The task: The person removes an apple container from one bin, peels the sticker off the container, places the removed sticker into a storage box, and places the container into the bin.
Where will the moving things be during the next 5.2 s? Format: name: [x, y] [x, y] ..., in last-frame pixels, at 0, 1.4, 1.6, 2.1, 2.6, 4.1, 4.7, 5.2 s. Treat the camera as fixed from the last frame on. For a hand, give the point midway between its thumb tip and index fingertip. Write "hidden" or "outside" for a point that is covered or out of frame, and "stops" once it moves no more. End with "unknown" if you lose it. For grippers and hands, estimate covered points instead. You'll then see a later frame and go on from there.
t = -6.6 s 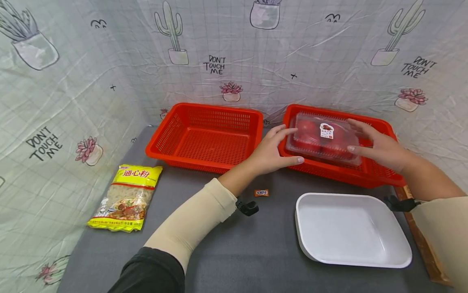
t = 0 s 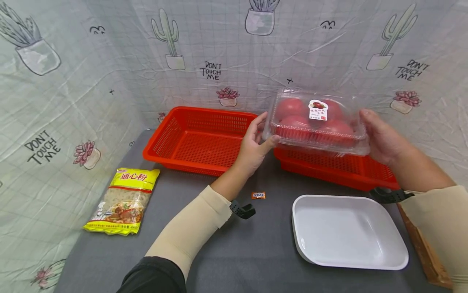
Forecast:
clear plastic container of red apples: [317, 120] [266, 144] [257, 151] [237, 165] [218, 176] [189, 220] [185, 228] [187, 233]
white sticker with red fruit picture: [318, 110] [267, 134] [258, 141] [238, 155] [218, 167] [189, 211] [186, 220] [188, 225]
left hand: [273, 122] [219, 149] [209, 158] [190, 175] [171, 190] [144, 236] [143, 245] [143, 249]
right hand: [354, 114] [305, 135] [298, 140] [279, 150] [260, 160] [226, 203] [222, 210] [225, 216]

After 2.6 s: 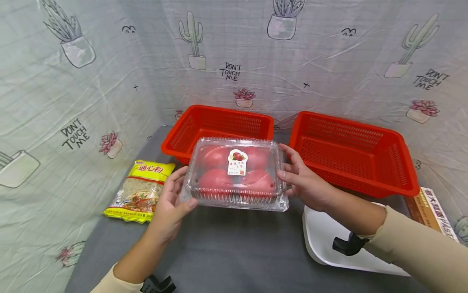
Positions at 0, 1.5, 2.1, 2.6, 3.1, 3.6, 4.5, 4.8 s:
clear plastic container of red apples: [236, 171] [205, 213] [201, 220] [203, 225] stops
white sticker with red fruit picture: [237, 163] [205, 205] [202, 213] [203, 218] [207, 219] stops
left hand: [191, 182] [162, 225] [161, 234] [160, 238] [164, 238] [157, 226] [166, 213] [171, 208]
right hand: [277, 158] [241, 199] [237, 205] [239, 212] [245, 214] [246, 212] [248, 208] [248, 206]

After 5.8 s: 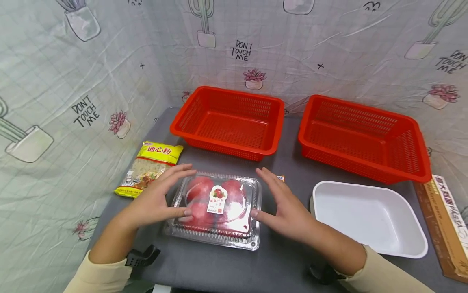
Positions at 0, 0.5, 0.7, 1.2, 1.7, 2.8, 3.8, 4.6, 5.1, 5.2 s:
left hand: [193, 192] [196, 197] [197, 197] [206, 199] [209, 198] stops
right hand: [252, 192] [249, 196] [247, 197] [239, 202] [225, 205] [218, 204] stops

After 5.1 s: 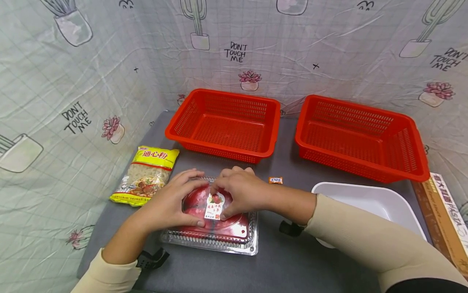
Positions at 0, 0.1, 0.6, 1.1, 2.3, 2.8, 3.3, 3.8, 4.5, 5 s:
white sticker with red fruit picture: [214, 206] [214, 206] [214, 206] [213, 207] [214, 209] [221, 207] [267, 204] [319, 201] [357, 214] [362, 226]
right hand: [215, 209] [214, 207] [214, 208] [212, 204] [217, 198] [228, 199] [271, 195] [319, 196] [352, 213] [356, 222]

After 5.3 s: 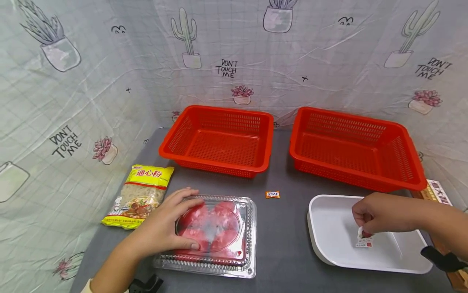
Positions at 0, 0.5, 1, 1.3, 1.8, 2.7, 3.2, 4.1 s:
right hand: [361, 232] [354, 232] [351, 233] [351, 233] [350, 227] [296, 210] [265, 211] [250, 204]

